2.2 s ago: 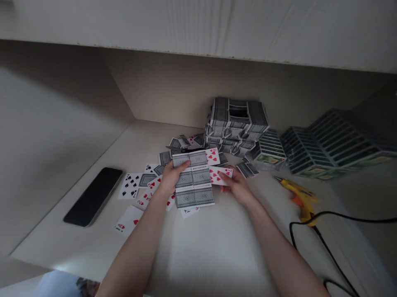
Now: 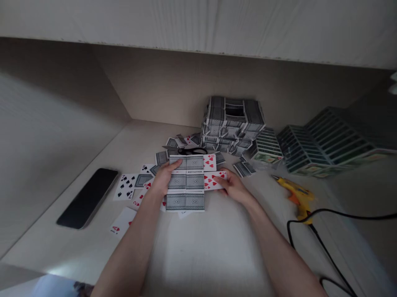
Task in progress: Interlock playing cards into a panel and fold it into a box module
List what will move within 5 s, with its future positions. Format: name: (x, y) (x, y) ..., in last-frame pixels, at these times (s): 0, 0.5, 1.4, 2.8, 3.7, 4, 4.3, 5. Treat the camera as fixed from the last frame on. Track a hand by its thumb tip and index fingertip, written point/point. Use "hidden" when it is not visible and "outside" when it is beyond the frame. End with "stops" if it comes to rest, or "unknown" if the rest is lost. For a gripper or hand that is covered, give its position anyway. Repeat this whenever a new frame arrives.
woven playing card panel: (186, 182) (190, 182) (195, 181) (181, 168) (180, 172) stops
seven of hearts card: (215, 181) (215, 180) (218, 178) (199, 154) (201, 161) (201, 164) stops
six of hearts card: hidden hidden hidden (217, 175) (213, 179) (211, 182) (212, 184) (213, 180)
left hand: (183, 161)/(183, 160) (186, 161)/(187, 160) (189, 161)/(191, 158) (166, 153)/(171, 153) unknown
right hand: (214, 177)/(219, 181) (211, 177)/(215, 183) (214, 176)/(214, 179) (223, 167)/(223, 175) (213, 177)/(221, 179) (211, 181)/(218, 181) (210, 182)/(215, 183) (214, 178)/(215, 180)

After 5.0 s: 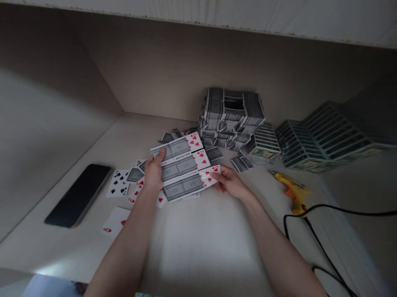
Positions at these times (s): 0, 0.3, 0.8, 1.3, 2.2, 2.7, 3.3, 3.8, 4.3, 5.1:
woven playing card panel: (179, 168) (183, 162) (181, 161) (183, 160) (186, 160) (186, 160) (188, 160) (185, 159) (185, 159) (190, 154)
seven of hearts card: (201, 159) (206, 152) (205, 153) (207, 154) (209, 154) (209, 154) (211, 154) (207, 154) (207, 153) (213, 148)
six of hearts card: (210, 176) (214, 169) (213, 171) (212, 172) (213, 172) (212, 172) (213, 171) (211, 170) (211, 170) (220, 168)
left hand: (167, 150)/(167, 150) (172, 153)/(177, 151) (183, 169)/(181, 154) (186, 165)/(184, 154) (189, 165)/(185, 153) (189, 164)/(185, 153) (191, 164)/(187, 153) (188, 164)/(184, 152) (188, 163)/(184, 152) (190, 162)/(188, 152)
right hand: (211, 173)/(212, 176) (216, 168)/(214, 170) (215, 170)/(215, 172) (211, 171)/(212, 174) (210, 172)/(208, 169) (209, 172)/(206, 169) (208, 171)/(208, 170) (209, 170)/(213, 173) (210, 169)/(213, 171) (194, 184)/(197, 178)

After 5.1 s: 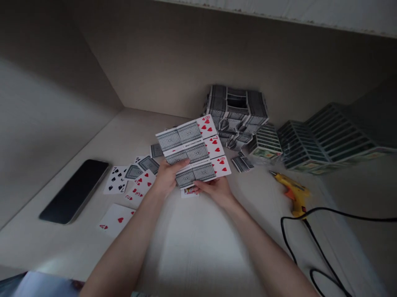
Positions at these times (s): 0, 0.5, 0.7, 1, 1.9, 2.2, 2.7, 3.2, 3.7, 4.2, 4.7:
woven playing card panel: (191, 152) (193, 154) (190, 152) (196, 157) (181, 149) (185, 149) (178, 143) (174, 140) stops
seven of hearts card: (214, 147) (213, 144) (206, 134) (209, 139) (196, 129) (191, 126) (185, 124) (182, 122) (180, 121) (173, 120) (175, 121)
six of hearts card: (221, 167) (221, 162) (220, 149) (224, 150) (194, 123) (208, 133) (203, 132) (202, 130) (199, 127) (193, 123) (194, 124)
jack of hearts card: (190, 191) (190, 191) (190, 191) (190, 191) (190, 185) (192, 186) (198, 190) (214, 161) (216, 161) (212, 159) (208, 165)
left hand: (191, 161)/(188, 149) (190, 161)/(188, 150) (189, 161)/(185, 147) (187, 159)/(187, 150) (171, 153)/(177, 149) (177, 152)/(179, 146) (176, 151)/(174, 143) (175, 151)/(173, 145) (174, 151)/(171, 145) (171, 150)/(169, 143) (171, 150)/(170, 144)
right hand: (194, 182)/(197, 177) (199, 179)/(198, 183) (210, 169)/(206, 177) (218, 171)/(206, 178) (184, 202)/(187, 174) (186, 199)/(193, 171) (191, 191)/(202, 175) (219, 163)/(220, 161) (219, 163)/(221, 162) (215, 164)/(215, 164) (209, 168)/(210, 171)

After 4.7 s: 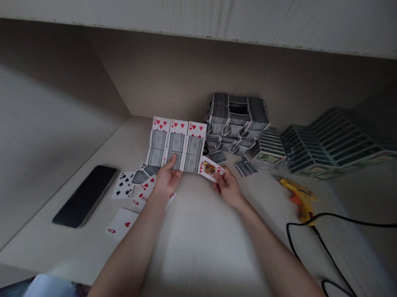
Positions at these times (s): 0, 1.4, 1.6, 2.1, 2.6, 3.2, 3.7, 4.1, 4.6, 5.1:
woven playing card panel: (177, 147) (189, 150) (190, 150) (171, 145) (99, 132) (111, 137) (150, 142) (171, 145) (177, 146) (179, 148)
seven of hearts card: (179, 127) (197, 131) (198, 131) (169, 121) (79, 101) (95, 113) (148, 119) (173, 124) (181, 127) (185, 129)
six of hearts card: (197, 130) (215, 138) (216, 138) (188, 122) (114, 97) (122, 109) (170, 121) (193, 129) (199, 131) (202, 135)
jack of hearts card: (212, 170) (215, 175) (215, 176) (198, 166) (161, 154) (158, 154) (186, 162) (200, 166) (203, 169) (203, 172)
five of hearts card: (168, 199) (168, 199) (168, 199) (168, 199) (168, 199) (193, 193) (210, 188) (222, 185) (216, 184) (225, 178)
four of hearts card: (122, 224) (122, 224) (122, 224) (122, 224) hidden hidden (195, 193) (222, 199) stops
left hand: (176, 155)/(174, 150) (188, 160)/(185, 152) (189, 160)/(186, 153) (168, 153)/(165, 145) (110, 152)/(107, 141) (114, 154)/(109, 144) (150, 153)/(145, 145) (170, 156)/(165, 149) (176, 156)/(172, 149) (178, 157)/(175, 149)
right hand: (213, 172)/(214, 175) (212, 176)/(214, 176) (212, 176)/(214, 178) (206, 188)/(205, 183) (135, 252)/(130, 234) (144, 209)/(145, 186) (199, 205)/(192, 191) (212, 185)/(214, 168) (213, 191)/(219, 172) (222, 173)/(225, 172)

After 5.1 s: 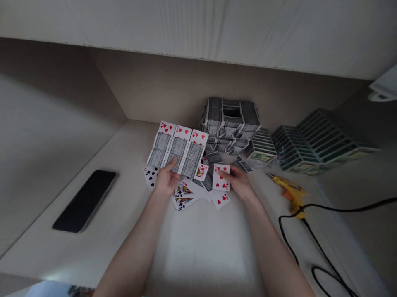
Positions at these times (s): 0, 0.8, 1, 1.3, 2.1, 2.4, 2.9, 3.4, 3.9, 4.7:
seven of hearts card: (182, 133) (189, 135) (187, 134) (189, 135) (186, 134) (188, 135) (189, 136) (190, 137) (188, 136) (193, 139)
six of hearts card: (199, 138) (205, 141) (203, 141) (205, 142) (202, 140) (203, 142) (203, 145) (206, 146) (203, 147) (207, 149)
jack of hearts card: (201, 172) (203, 175) (202, 175) (203, 176) (202, 175) (202, 177) (198, 179) (197, 181) (195, 180) (196, 185)
five of hearts card: (221, 177) (221, 161) (219, 162) (221, 160) (217, 162) (217, 164) (215, 168) (213, 169) (211, 171) (212, 173)
left hand: (177, 159)/(173, 152) (180, 160)/(175, 151) (179, 160)/(175, 152) (180, 160)/(175, 152) (178, 159)/(175, 152) (179, 160)/(174, 152) (178, 161)/(175, 152) (180, 161)/(175, 152) (186, 161)/(178, 153) (188, 164)/(181, 154)
right hand: (219, 173)/(222, 172) (221, 164)/(219, 161) (218, 166)/(216, 164) (220, 164)/(218, 163) (217, 166)/(214, 174) (215, 167)/(215, 178) (213, 173)/(220, 182) stops

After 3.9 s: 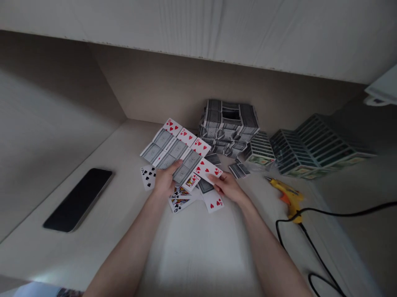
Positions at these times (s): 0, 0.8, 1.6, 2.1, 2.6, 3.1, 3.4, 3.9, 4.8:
woven playing card panel: (175, 153) (181, 156) (183, 157) (186, 159) (180, 156) (181, 156) (182, 157) (184, 158) (180, 156)
seven of hearts card: (187, 137) (191, 140) (196, 142) (199, 144) (192, 141) (195, 142) (196, 142) (197, 143) (190, 140)
six of hearts card: (201, 148) (206, 150) (210, 154) (213, 156) (206, 152) (209, 153) (210, 154) (210, 155) (206, 148)
jack of hearts card: (192, 181) (193, 186) (195, 187) (198, 189) (194, 185) (195, 187) (197, 187) (198, 188) (198, 184)
left hand: (183, 162)/(176, 153) (186, 164)/(179, 155) (189, 165)/(179, 153) (193, 167)/(183, 155) (187, 164)/(178, 153) (189, 166)/(181, 155) (190, 166)/(183, 157) (191, 167)/(184, 158) (187, 164)/(179, 154)
right hand: (210, 175)/(215, 185) (212, 174)/(218, 183) (210, 175)/(211, 181) (210, 174)/(210, 180) (210, 176)/(213, 182) (209, 176)/(213, 183) (209, 176)/(213, 182) (209, 176)/(213, 182) (198, 183)/(201, 186)

